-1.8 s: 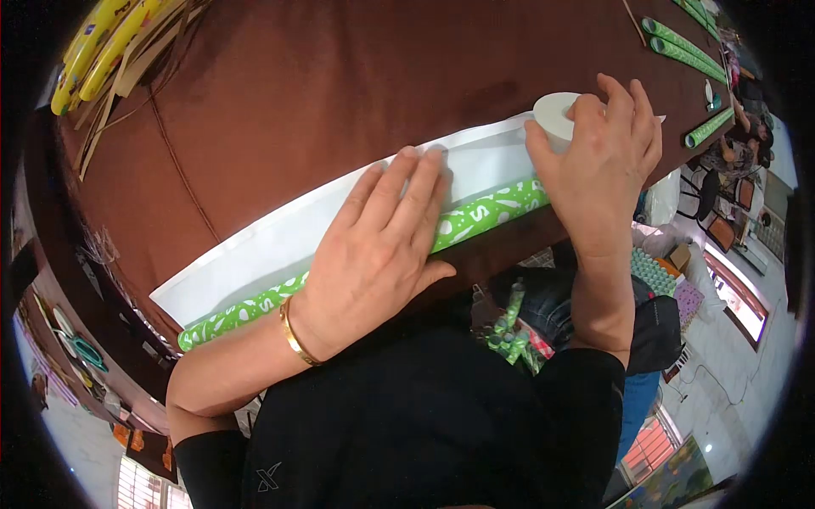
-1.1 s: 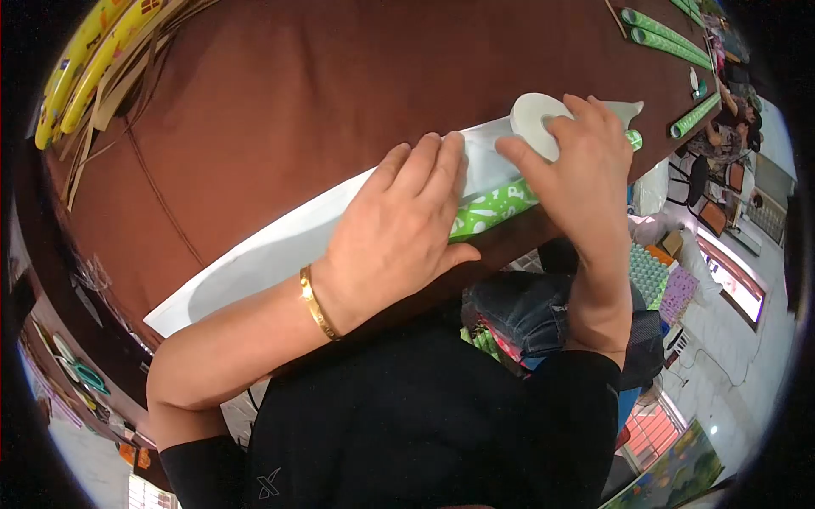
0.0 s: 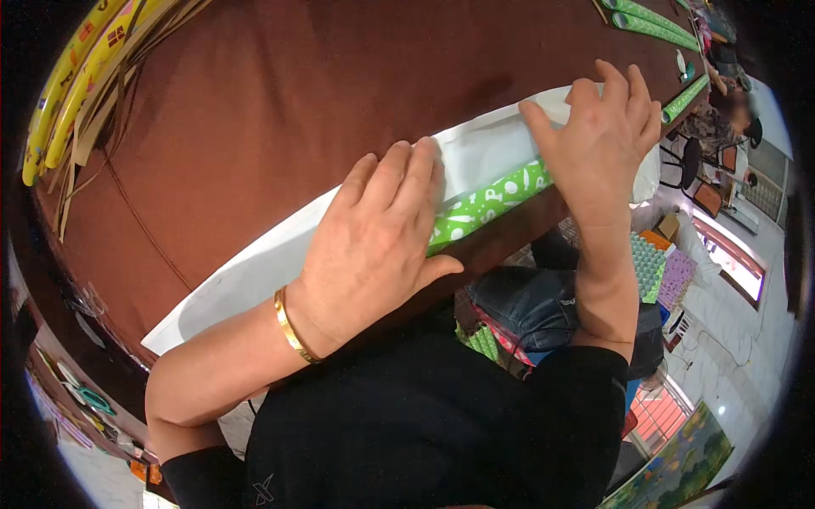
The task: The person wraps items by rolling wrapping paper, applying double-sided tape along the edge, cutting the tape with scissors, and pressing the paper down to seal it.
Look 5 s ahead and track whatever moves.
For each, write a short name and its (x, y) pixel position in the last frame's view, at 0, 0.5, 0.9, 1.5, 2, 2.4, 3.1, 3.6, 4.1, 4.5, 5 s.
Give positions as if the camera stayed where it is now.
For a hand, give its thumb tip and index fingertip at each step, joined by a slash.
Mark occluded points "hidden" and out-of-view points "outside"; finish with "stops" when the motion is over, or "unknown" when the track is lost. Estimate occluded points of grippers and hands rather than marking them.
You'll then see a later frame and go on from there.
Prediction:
green patterned wrapping paper roll with white flap: (446, 216) (465, 204) (501, 184) (481, 188) (429, 161) (415, 132) (355, 189) (383, 209) (394, 229) stops
white double-sided tape roll: (563, 111) (560, 113) (563, 117) (565, 118) (571, 92) (572, 115) (517, 171) (565, 155) (550, 146) (550, 146) (547, 140)
left hand: (445, 262)/(429, 166) (461, 247)/(459, 154) (499, 212)/(509, 143) (485, 260)/(502, 176) (316, 326)/(307, 319) (264, 387)/(254, 383) (406, 306)/(411, 271) (419, 279)/(420, 228) (431, 284)/(430, 218) (442, 287)/(438, 215) (445, 278)/(436, 210)
right hand: (536, 103)/(578, 97) (535, 104)/(581, 96) (534, 114)/(582, 113) (550, 135)/(577, 124) (567, 119)/(587, 107) (561, 157)/(581, 155) (489, 218)/(526, 192) (545, 175)/(584, 160) (529, 162)/(567, 152) (530, 163)/(569, 156) (521, 165)/(567, 161)

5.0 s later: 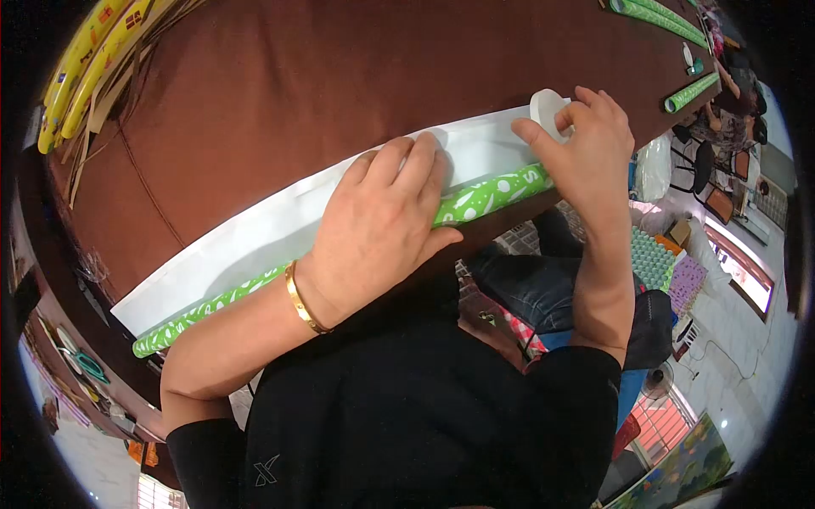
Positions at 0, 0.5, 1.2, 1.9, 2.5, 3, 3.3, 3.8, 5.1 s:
green patterned wrapping paper roll with white flap: (407, 210) (360, 205) (342, 167) stops
white double-sided tape roll: (551, 115) (555, 101) (530, 105) (550, 118) (550, 118) (550, 118) (550, 118) (561, 109) (575, 70)
teal-handled scissors: (87, 364) (87, 364) (86, 355) (215, 356) (579, 238) (550, 199) (579, 209) (588, 211) (561, 208)
left hand: (446, 233)/(437, 161) (410, 282)/(401, 209) (93, 361)/(96, 369) (221, 404)/(206, 380) (544, 248)/(555, 215) (562, 196)/(551, 187) (574, 220)/(567, 200) (540, 135)/(562, 115) (574, 96)/(572, 81)
right hand: (522, 128)/(568, 127) (524, 122)/(567, 116) (482, 140)/(500, 108) (301, 367)/(280, 338) (554, 251)/(553, 217) (560, 239)/(558, 225) (537, 244)/(580, 227) (554, 219)/(574, 200) (529, 250)/(571, 232)

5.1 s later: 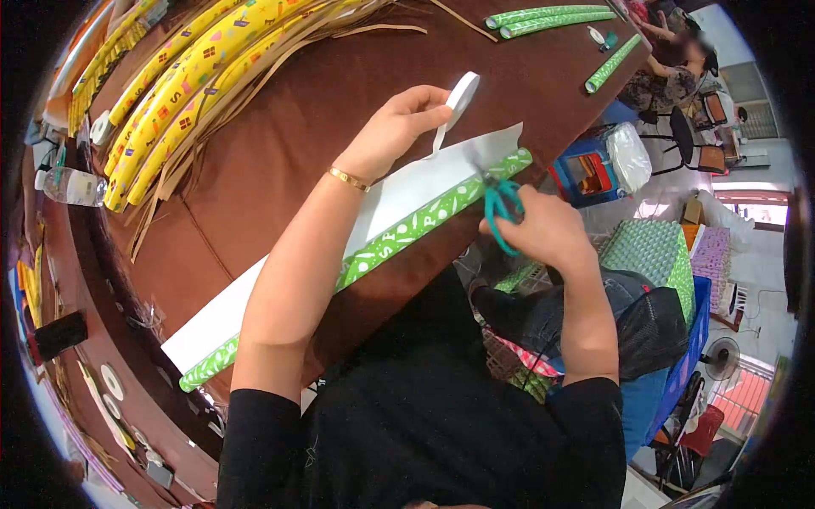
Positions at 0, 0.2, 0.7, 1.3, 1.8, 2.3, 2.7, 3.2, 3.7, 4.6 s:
green patterned wrapping paper roll with white flap: (367, 244) (367, 244) (367, 244) (367, 244) (367, 244) (367, 244) (367, 244) (367, 244) (367, 244) (358, 259)
white double-sided tape roll: (461, 98) (458, 92) (477, 109) (483, 141) (483, 136) (403, 49) (357, 98) (420, 185) (498, 216) (488, 158)
teal-handled scissors: (498, 193) (508, 169) (485, 226) (468, 208) (465, 199) (456, 116) (371, 143) (354, 114) stops
left hand: (452, 112)/(458, 105) (444, 103)/(451, 98) (455, 116)/(472, 111) (458, 144)/(483, 139) (457, 133)/(479, 133) (359, 36)/(394, 32) (302, 88)/(344, 85) (448, 196)/(435, 183) (501, 238)/(495, 220) (443, 224)/(434, 181)
right hand: (486, 231)/(521, 212) (494, 189)/(532, 190) (481, 256)/(514, 236) (458, 236)/(498, 217) (456, 229)/(497, 214) (450, 139)/(482, 126) (343, 124)/(356, 103) (441, 185)/(442, 171) (500, 230)/(498, 222) (503, 139)/(503, 156)

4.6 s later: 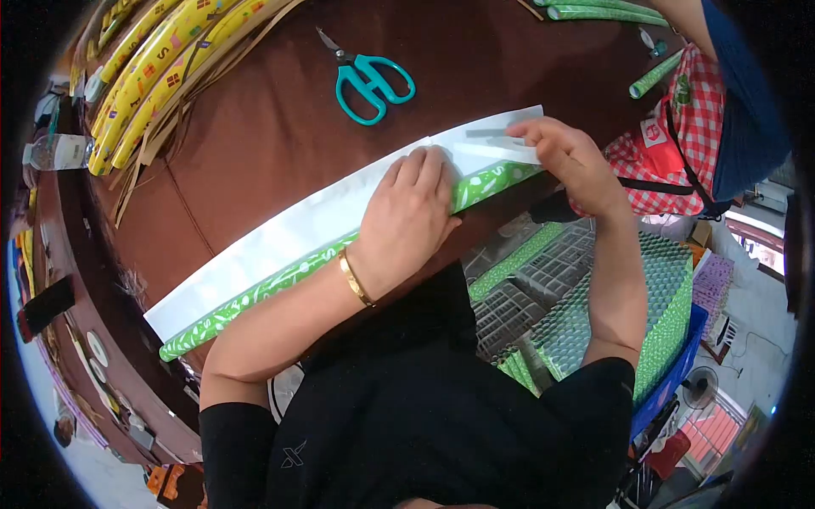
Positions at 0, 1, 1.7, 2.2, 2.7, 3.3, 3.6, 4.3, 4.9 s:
green patterned wrapping paper roll with white flap: (354, 229) (351, 201) (354, 195) (348, 187) stops
white double-sided tape roll: (512, 151) (494, 135) (495, 117) (491, 108) (496, 108) (486, 112) (488, 112) (489, 116) (497, 108)
left hand: (449, 219)/(446, 169) (449, 222)/(440, 165) (447, 221)/(441, 162) (442, 209)/(434, 157) (444, 213)/(437, 158) (445, 211)/(438, 161) (440, 203)/(434, 162) stops
right hand: (537, 138)/(531, 153) (468, 138)/(499, 127) (483, 128)/(508, 110) (479, 121)/(503, 100) (484, 118)/(508, 101) (477, 133)/(502, 110) (475, 125)/(503, 106) (479, 127)/(498, 108) (482, 114)/(509, 102)

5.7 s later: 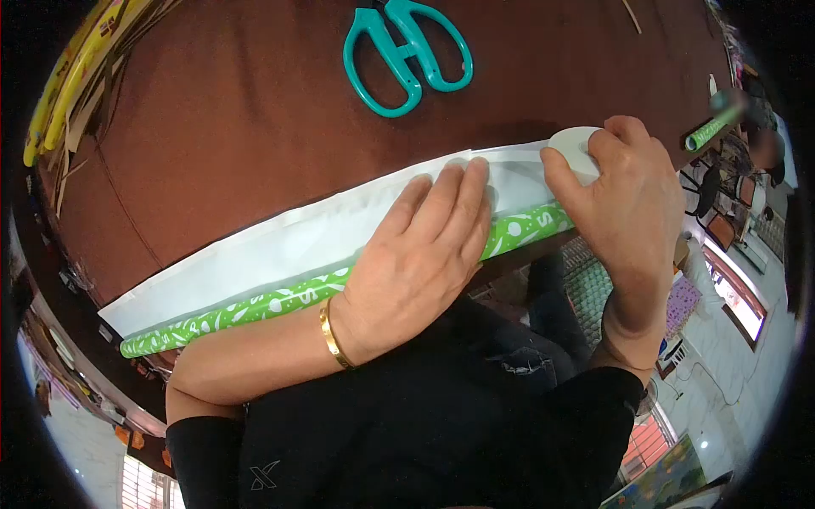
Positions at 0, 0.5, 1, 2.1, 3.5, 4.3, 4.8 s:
green patterned wrapping paper roll with white flap: (354, 260) (356, 259) (390, 248) (380, 266) (449, 233) (437, 247) (391, 262)
white double-sided tape roll: (582, 154) (584, 151) (615, 133) (615, 135) (641, 147) (634, 153) (651, 166)
left hand: (467, 252)/(478, 197) (468, 251)/(480, 198) (471, 255)/(488, 195) (473, 286)/(501, 211) (537, 252)/(547, 174) (540, 250)/(546, 171) (569, 254)/(575, 172)
right hand: (562, 156)/(596, 147) (564, 151)/(597, 145) (589, 157)/(624, 132) (579, 154)/(619, 141) (631, 139)/(659, 131) (624, 145)/(653, 136) (622, 126)/(662, 109)

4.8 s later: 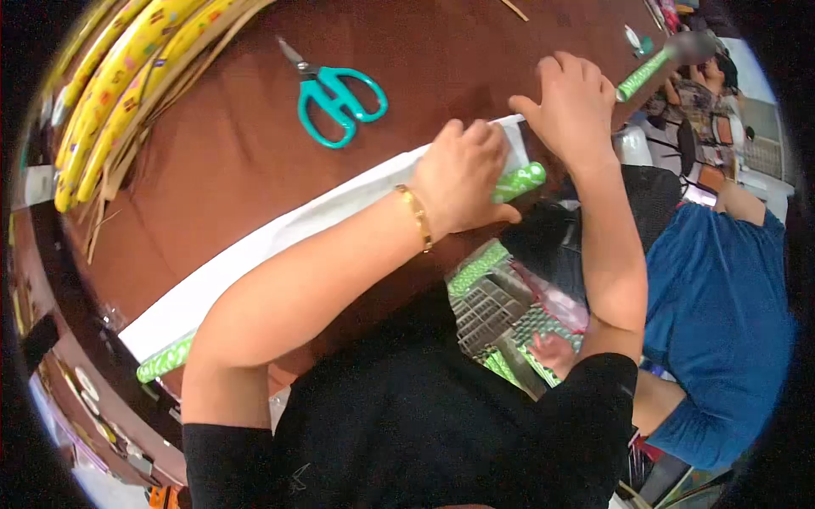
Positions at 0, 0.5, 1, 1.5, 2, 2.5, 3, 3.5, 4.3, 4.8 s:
green patterned wrapping paper roll with white flap: (344, 229) (373, 238) (407, 248) (407, 248) (407, 248) (407, 248) (407, 248) (407, 248) (273, 301) (244, 330)
white double-sided tape roll: (550, 115) (566, 148) (566, 147) (581, 114) (589, 109) (584, 102) (581, 100) (570, 57) (225, 118) (225, 118)
teal-handled scissors: (329, 93) (327, 94) (603, 185) (572, 218) (561, 190) (572, 194) (556, 181) (555, 179) (543, 90) (543, 90)
left hand: (512, 215)/(493, 148) (499, 194)/(508, 145) (540, 149)/(551, 140) (564, 126)/(563, 111) (584, 126)/(572, 114) (582, 123)/(570, 110) (580, 121)/(569, 109) (577, 69)/(566, 67) (197, 275)/(171, 245) (220, 353)/(199, 334)
right hand: (515, 96)/(542, 67) (336, 108)/(361, 85) (591, 192)/(589, 181) (569, 239)/(579, 217) (560, 213)/(570, 189) (568, 217)/(577, 195) (555, 204)/(564, 179) (552, 200)/(563, 178) (485, 179)/(484, 147) (445, 230)/(417, 212)

